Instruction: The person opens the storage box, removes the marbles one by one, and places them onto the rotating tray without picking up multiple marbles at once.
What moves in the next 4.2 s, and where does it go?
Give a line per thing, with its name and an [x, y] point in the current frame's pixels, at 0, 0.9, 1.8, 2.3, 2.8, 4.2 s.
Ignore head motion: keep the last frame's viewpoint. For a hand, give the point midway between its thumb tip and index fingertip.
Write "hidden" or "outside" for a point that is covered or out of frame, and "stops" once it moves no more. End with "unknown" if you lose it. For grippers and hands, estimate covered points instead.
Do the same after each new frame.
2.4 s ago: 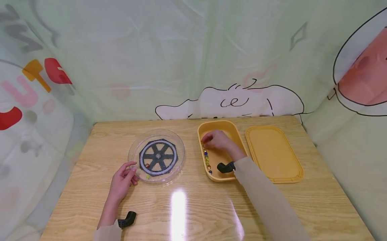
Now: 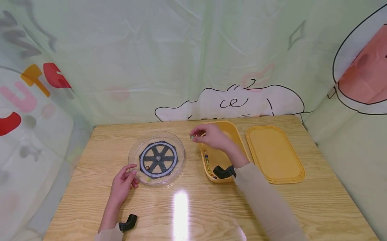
green glass marble: [191, 137] [163, 157] [153, 161] [150, 159] [150, 158] [151, 173]
right hand: [200, 138] [174, 158] [162, 161] [159, 157] [160, 155] [193, 134]

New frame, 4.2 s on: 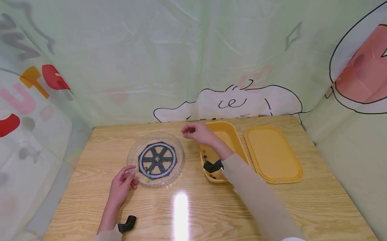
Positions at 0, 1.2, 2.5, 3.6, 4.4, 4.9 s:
clear amber marble: [204, 152] [204, 152] [204, 151] [203, 148] [190, 152] [173, 156]
right hand: [192, 134] [212, 149] [212, 152] [212, 147] [199, 152] [181, 155]

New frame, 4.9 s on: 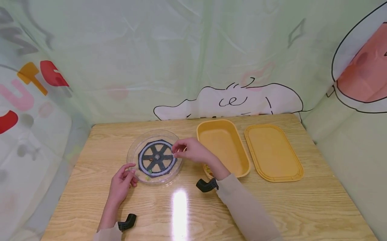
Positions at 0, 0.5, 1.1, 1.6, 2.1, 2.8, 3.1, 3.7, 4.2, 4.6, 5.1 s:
clear amber marble: [174, 155] [162, 157] [158, 156] [157, 157] [156, 158] hidden hidden hidden hidden hidden hidden
right hand: [182, 154] [171, 156] [167, 154] [166, 156] [166, 156] [171, 148] [181, 141] [205, 136] [215, 142] [217, 153] [215, 156]

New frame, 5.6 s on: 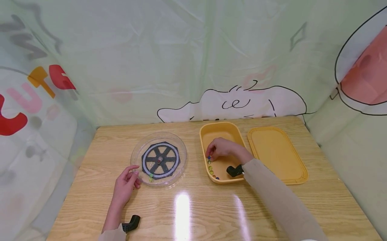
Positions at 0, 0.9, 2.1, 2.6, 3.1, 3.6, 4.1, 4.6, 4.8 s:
blue glass marble: [209, 158] [209, 162] [207, 153] [206, 146] [197, 147] [177, 152] [169, 155] [167, 157] [166, 161]
right hand: [218, 158] [219, 161] [217, 154] [216, 148] [206, 148] [187, 154] [179, 157] stops

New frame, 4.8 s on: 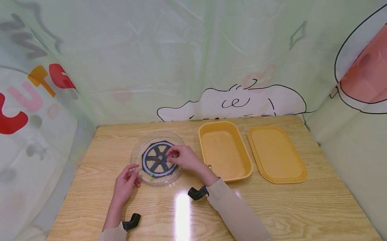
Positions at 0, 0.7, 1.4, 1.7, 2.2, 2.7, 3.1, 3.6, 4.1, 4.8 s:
blue glass marble: [166, 160] [152, 180] stops
clear greenish marble: [210, 166] [210, 166] [210, 166] [210, 166] [210, 166] [210, 166] [213, 158] [211, 157] [210, 154] [208, 149]
right hand: [177, 158] [191, 148] [205, 140] [216, 142] [223, 152] [223, 160] [222, 161] [221, 160] [221, 156] [218, 153]

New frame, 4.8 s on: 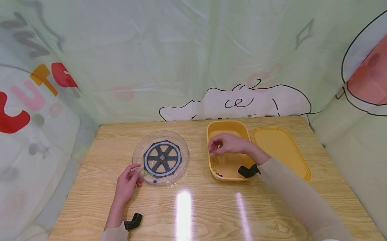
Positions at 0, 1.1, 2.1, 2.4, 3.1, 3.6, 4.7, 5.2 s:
clear greenish marble: [210, 152] [176, 159] [173, 161] [158, 176] stops
right hand: [220, 154] [185, 159] [184, 161] [191, 154] [217, 148] [227, 162] [226, 169] [224, 164]

